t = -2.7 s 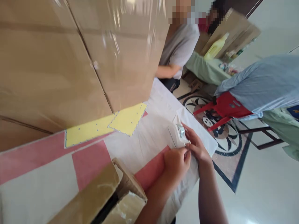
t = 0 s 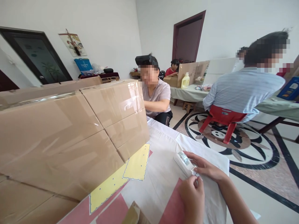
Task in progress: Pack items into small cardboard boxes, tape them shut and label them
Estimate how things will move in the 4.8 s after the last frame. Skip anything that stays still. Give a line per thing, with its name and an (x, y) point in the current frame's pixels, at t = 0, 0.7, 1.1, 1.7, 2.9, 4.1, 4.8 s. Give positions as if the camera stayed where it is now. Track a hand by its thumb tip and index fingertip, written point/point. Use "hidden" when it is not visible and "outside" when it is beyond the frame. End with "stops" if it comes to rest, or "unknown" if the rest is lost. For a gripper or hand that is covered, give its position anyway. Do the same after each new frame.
right hand: (194, 168)/(184, 154) (193, 170)/(184, 155) (194, 169)/(184, 154) (194, 169)/(184, 155) (191, 166)/(183, 154) (174, 155)/(169, 150) (179, 157)/(173, 157)

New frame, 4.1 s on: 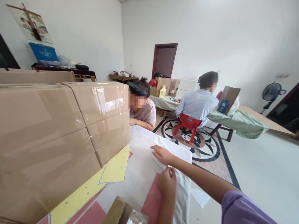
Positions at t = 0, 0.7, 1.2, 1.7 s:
right hand: (153, 152)/(149, 149) (157, 154)/(152, 154) stops

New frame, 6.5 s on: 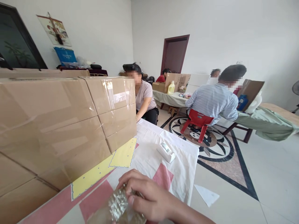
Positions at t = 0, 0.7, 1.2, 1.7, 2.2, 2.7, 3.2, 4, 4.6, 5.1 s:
small taped cardboard box: (117, 210) (114, 215) (121, 202) (102, 203) (102, 193) (102, 193) (123, 180) (107, 176) stops
right hand: (128, 205)/(130, 204) (131, 202)/(130, 203) (138, 188)/(139, 189) (114, 171)/(119, 169) (111, 165)/(113, 169) (114, 171)/(113, 158) (136, 182)/(118, 165) unknown

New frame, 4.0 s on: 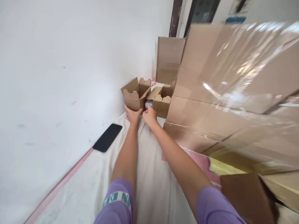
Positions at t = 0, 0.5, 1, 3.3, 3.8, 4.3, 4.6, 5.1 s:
long cardboard box with printed flaps: (136, 95) (133, 93) hidden outside outside outside stops
teal and white wipes pack: (149, 105) (145, 106) outside hidden hidden hidden hidden hidden
right hand: (145, 114)/(147, 107) (143, 115)/(142, 115) outside unknown

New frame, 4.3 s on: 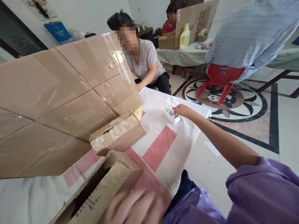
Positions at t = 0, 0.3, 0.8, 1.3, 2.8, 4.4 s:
left hand: (162, 187)/(168, 175) (181, 121)/(169, 104) (180, 118)/(170, 106) (176, 130)/(172, 121) (14, 194)/outside outside
right hand: (174, 109)/(175, 114) (174, 112)/(175, 114) (180, 118)/(181, 122) (184, 132)/(184, 136) (47, 203)/(50, 191) outside

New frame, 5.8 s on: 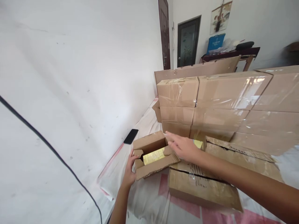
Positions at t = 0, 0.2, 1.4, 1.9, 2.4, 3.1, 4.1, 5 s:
small brown cardboard box: (153, 156) (157, 154) hidden (147, 145) (147, 145) (147, 145) (159, 151) (157, 154)
yellow snack box: (154, 156) (158, 151) hidden hidden hidden hidden hidden hidden
right hand: (168, 142)/(165, 133) (174, 132)/(171, 133) outside outside unknown

